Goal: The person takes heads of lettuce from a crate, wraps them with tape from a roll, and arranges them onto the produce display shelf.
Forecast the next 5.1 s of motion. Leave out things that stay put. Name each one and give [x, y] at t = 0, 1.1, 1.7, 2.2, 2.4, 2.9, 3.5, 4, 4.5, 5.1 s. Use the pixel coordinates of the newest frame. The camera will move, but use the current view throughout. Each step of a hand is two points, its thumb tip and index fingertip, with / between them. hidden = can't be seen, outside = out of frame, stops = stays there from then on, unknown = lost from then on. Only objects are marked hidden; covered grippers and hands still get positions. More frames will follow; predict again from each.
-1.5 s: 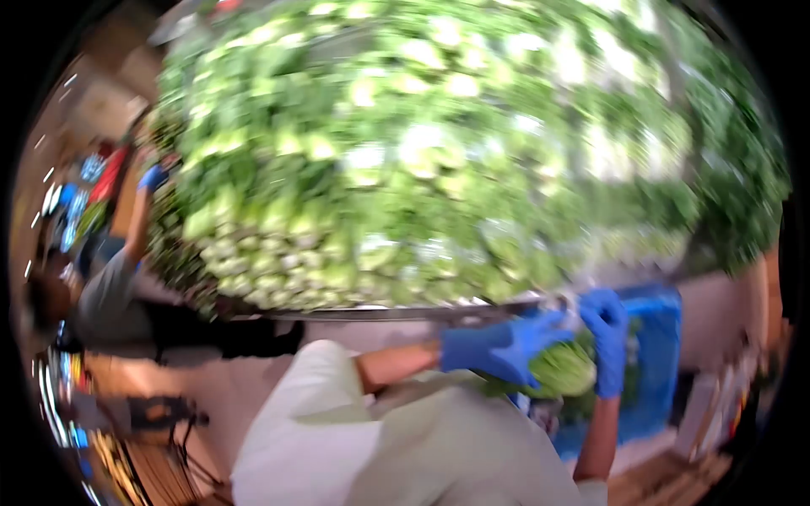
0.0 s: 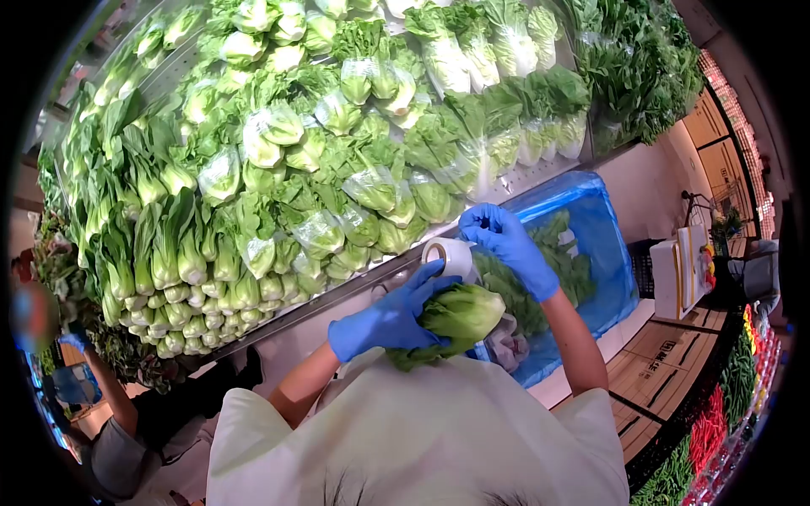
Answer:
small green lettuce head: [456, 319] [477, 313] [484, 314] [475, 324] [485, 327] [498, 325] [477, 345] [488, 321] [460, 274] [456, 270]
roll of clear tape: [447, 259] [468, 247] [473, 243] [474, 259] [476, 258] [480, 254] [488, 278] [478, 259] [504, 304] [507, 282]
left hand: [438, 340]/[454, 281] [457, 334]/[476, 270] [461, 340]/[483, 271] [456, 348]/[476, 281] [460, 351]/[482, 287] [472, 352]/[495, 285] [458, 362]/[485, 300] [472, 343]/[490, 282] [471, 286]/[458, 240] [466, 278]/[460, 232]
right hand: [469, 232]/[465, 228] [483, 227]/[479, 217] [501, 238]/[502, 228] [510, 239]/[509, 233] [499, 257]/[500, 241] [505, 250]/[508, 238] [498, 241]/[494, 238] [499, 266]/[483, 257] [515, 294]/[513, 284] [500, 274]/[515, 270]

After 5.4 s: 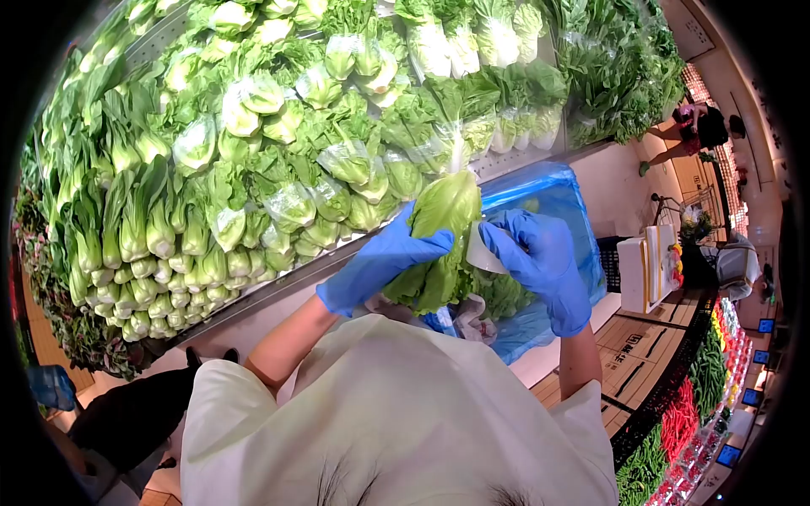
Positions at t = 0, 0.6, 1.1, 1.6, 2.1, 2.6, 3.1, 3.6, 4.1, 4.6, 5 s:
small green lettuce head: [439, 237] [443, 237] [432, 264] [423, 305] [404, 310] [375, 270] [414, 307] [404, 301] [389, 277] [414, 302] [400, 258]
roll of clear tape: [489, 248] [496, 251] [493, 288] [445, 264] [401, 243] [432, 278] [424, 258] [415, 236] [441, 301] [423, 240] [460, 260]
left hand: [451, 240]/[440, 197] [443, 238]/[440, 217] [424, 248]/[445, 252] [427, 290]/[437, 289] [405, 293]/[414, 294] [383, 258]/[394, 255] [418, 308]/[428, 294] [416, 289]/[429, 275] [394, 276]/[403, 263] [422, 296]/[437, 283] [406, 251]/[414, 236]
right hand: [483, 235]/[497, 238] [484, 258]/[490, 246] [496, 291]/[488, 286] [450, 303]/[439, 289] [418, 226]/[404, 232] [439, 298]/[419, 281] [454, 319]/[431, 291] [436, 257]/[408, 242] [447, 325]/[430, 299] [442, 265]/[416, 237] [465, 281]/[448, 256]

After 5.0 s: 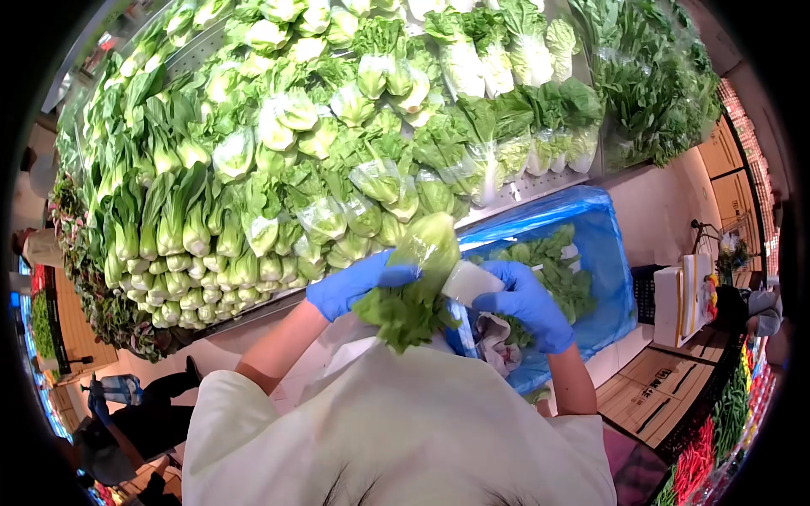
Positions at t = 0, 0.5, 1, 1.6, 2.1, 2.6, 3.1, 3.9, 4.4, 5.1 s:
small green lettuce head: [415, 278] [414, 284] [397, 298] [357, 261] [172, 92] [200, 60] hidden hidden hidden hidden
roll of clear tape: [471, 285] [464, 288] [468, 284] [432, 249] [389, 200] [426, 215] [452, 256] [528, 371] [541, 329] [559, 317]
green lettuce head: hidden hidden hidden hidden hidden hidden hidden [538, 310] [538, 310] [572, 294]
left hand: [419, 272]/[433, 257] [413, 259]/[434, 260] [346, 259]/[411, 255] [330, 229]/[368, 218] [187, 115]/[175, 69] [186, 76]/[208, 50] [291, 26]/[307, 6] [498, 278]/[493, 268] [499, 292]/[490, 278] [498, 281]/[484, 281]
right hand: [473, 307]/[461, 280] [462, 309]/[451, 282] [455, 295]/[462, 272] [432, 213]/[416, 212] [384, 194]/[386, 169] [432, 192]/[423, 189] [443, 258]/[458, 233] [543, 368]/[537, 360] [547, 318]/[557, 321] [563, 300]/[576, 304]

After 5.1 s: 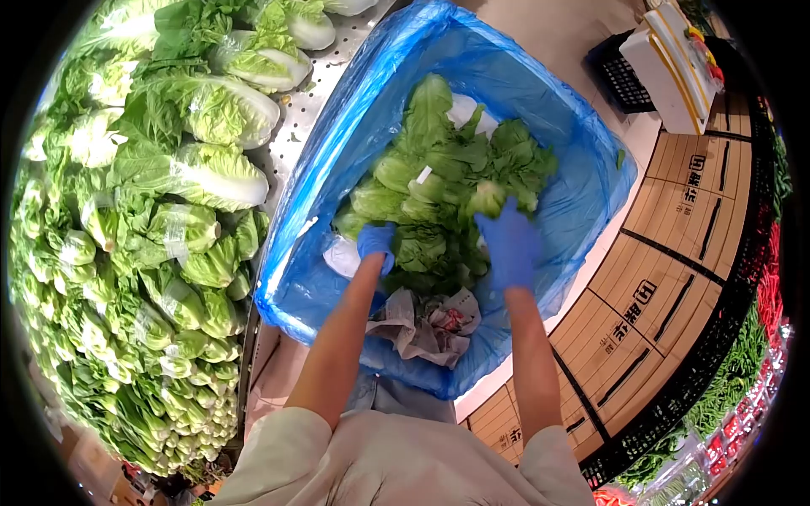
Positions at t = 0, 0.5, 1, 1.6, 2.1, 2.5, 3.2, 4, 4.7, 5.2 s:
roll of clear tape: [486, 247] [505, 278] [537, 322] [400, 399] [323, 498] [228, 462] [182, 458] [253, 401] [284, 333] [194, 481]
large leafy lettuce head: [420, 250] [458, 261] [454, 246] [301, 377] [207, 411] [244, 451] outside [288, 462] [258, 427] [198, 438]
left hand: [393, 222]/[382, 230] [451, 285]/[436, 243] [450, 250]/[425, 205] [263, 360]/[281, 302] [179, 371]/[211, 351] [209, 422]/[223, 377] outside/[207, 442] [277, 466]/[260, 389] [252, 430]/[223, 358] [196, 443]/[173, 374]
right hand: [478, 218]/[510, 202] [499, 251]/[520, 242] [548, 291]/[544, 273] [362, 376]/[359, 341] outside/[284, 445] [240, 497]/[236, 431] [192, 467]/[169, 442] [219, 362]/[222, 346] [291, 350]/[296, 318] [172, 478]/[195, 467]

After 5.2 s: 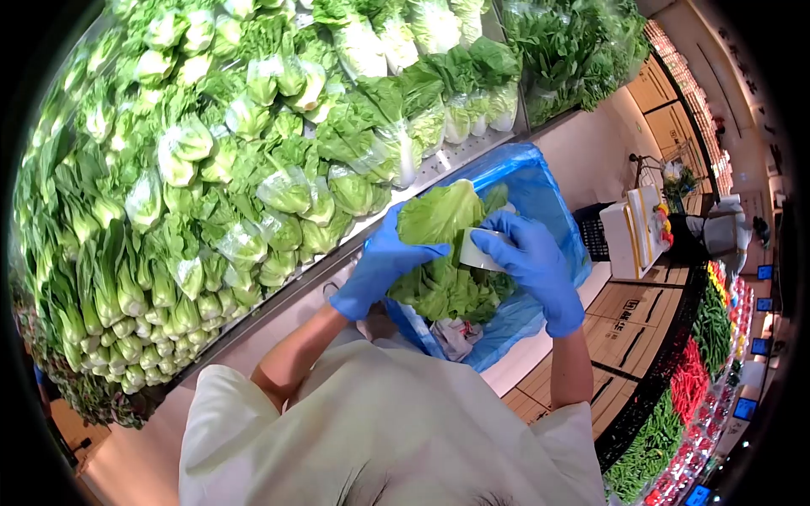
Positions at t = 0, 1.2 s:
roll of clear tape: [482, 249] [462, 245]
large leafy lettuce head: [445, 247] [435, 228]
left hand: [444, 248]/[422, 208] [442, 233]/[404, 193]
right hand: [476, 236]/[487, 242] [464, 243]/[469, 229]

